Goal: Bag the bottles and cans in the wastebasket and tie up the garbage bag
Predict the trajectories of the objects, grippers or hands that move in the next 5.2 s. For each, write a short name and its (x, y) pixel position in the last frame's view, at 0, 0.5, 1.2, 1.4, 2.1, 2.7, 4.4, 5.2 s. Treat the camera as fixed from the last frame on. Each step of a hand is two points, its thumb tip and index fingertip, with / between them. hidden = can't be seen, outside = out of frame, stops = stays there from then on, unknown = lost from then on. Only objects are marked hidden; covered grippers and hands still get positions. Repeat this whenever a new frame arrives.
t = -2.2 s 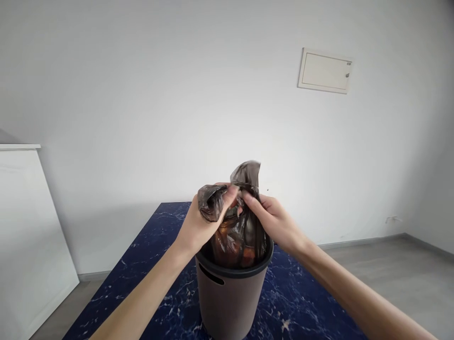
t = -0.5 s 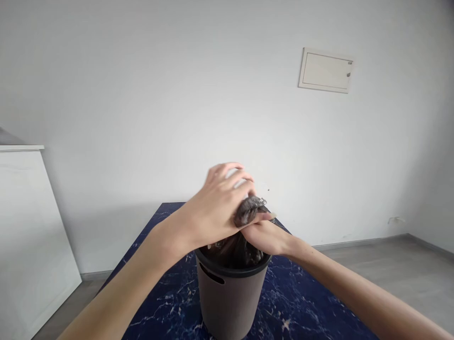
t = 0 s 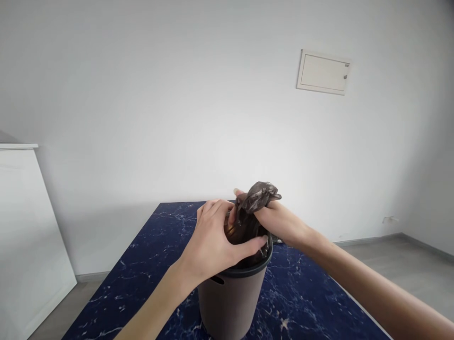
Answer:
filled black garbage bag: (245, 234) (245, 246) (244, 247) (237, 247) (232, 245) (232, 249) (214, 244) (271, 196)
left hand: (265, 239)/(241, 226) (242, 219)/(245, 232) (240, 210)/(245, 225) (244, 210)/(251, 218) (224, 210)/(219, 220) (224, 203)/(219, 214) (188, 232)/(202, 217) (189, 237)/(205, 225)
right hand: (233, 197)/(231, 206) (252, 215)/(252, 238) (262, 214)/(251, 219) (256, 212)/(248, 222) (262, 241)/(262, 244) (259, 242)/(270, 244) (235, 208)/(230, 210) (324, 152)/(334, 151)

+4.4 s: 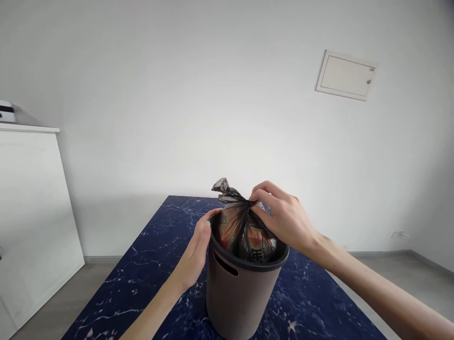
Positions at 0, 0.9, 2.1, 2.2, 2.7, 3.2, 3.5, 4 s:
filled black garbage bag: (246, 234) (325, 189) (325, 283) (325, 287) (317, 286) stops
mauve wastebasket with dark rim: (242, 281) (247, 277) (238, 261) (232, 259) (214, 246) (213, 243) (210, 243) (210, 243)
left hand: (210, 222)/(220, 210) (210, 227)/(223, 218) (251, 263)/(241, 261) (246, 258)/(237, 258) (224, 241)/(217, 238) (216, 245)/(211, 221) (172, 250)/(169, 234) (178, 259)/(175, 257)
right hand: (257, 203)/(252, 205) (362, 154)/(370, 154) unknown

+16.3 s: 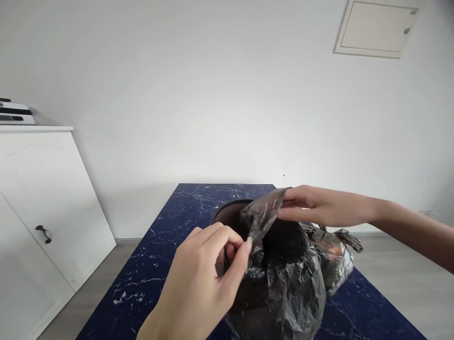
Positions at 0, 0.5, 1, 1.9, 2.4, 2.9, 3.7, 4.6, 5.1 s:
mauve wastebasket with dark rim: (245, 260) (245, 260) (258, 267) (257, 229) (271, 216) (281, 208) (282, 203) (285, 200) (285, 200)
empty black bin liner: (278, 264) (260, 254) (259, 263) (259, 220) (274, 208) (287, 198) (284, 192) (288, 190) (288, 190)
left hand: (244, 240)/(239, 261) (203, 208)/(194, 228) (200, 225)/(200, 230) (207, 243)/(188, 214) (192, 246)/(185, 236) (205, 270)/(201, 257) (205, 286)/(205, 273) (206, 290)/(207, 279) (207, 292)/(208, 280)
right hand: (273, 216)/(265, 222) (247, 186)/(244, 192) (269, 194)/(259, 194) (282, 202)/(277, 185) unknown

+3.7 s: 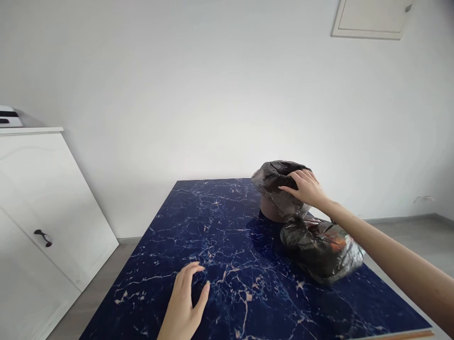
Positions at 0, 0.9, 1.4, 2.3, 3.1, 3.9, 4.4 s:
left hand: (205, 282)/(205, 270) (207, 286)/(208, 275) (208, 288)/(208, 276) (209, 290)/(211, 280) stops
right hand: (280, 186)/(284, 179) (247, 294)/(240, 275) (248, 300)/(243, 277) (249, 300)/(243, 280) stops

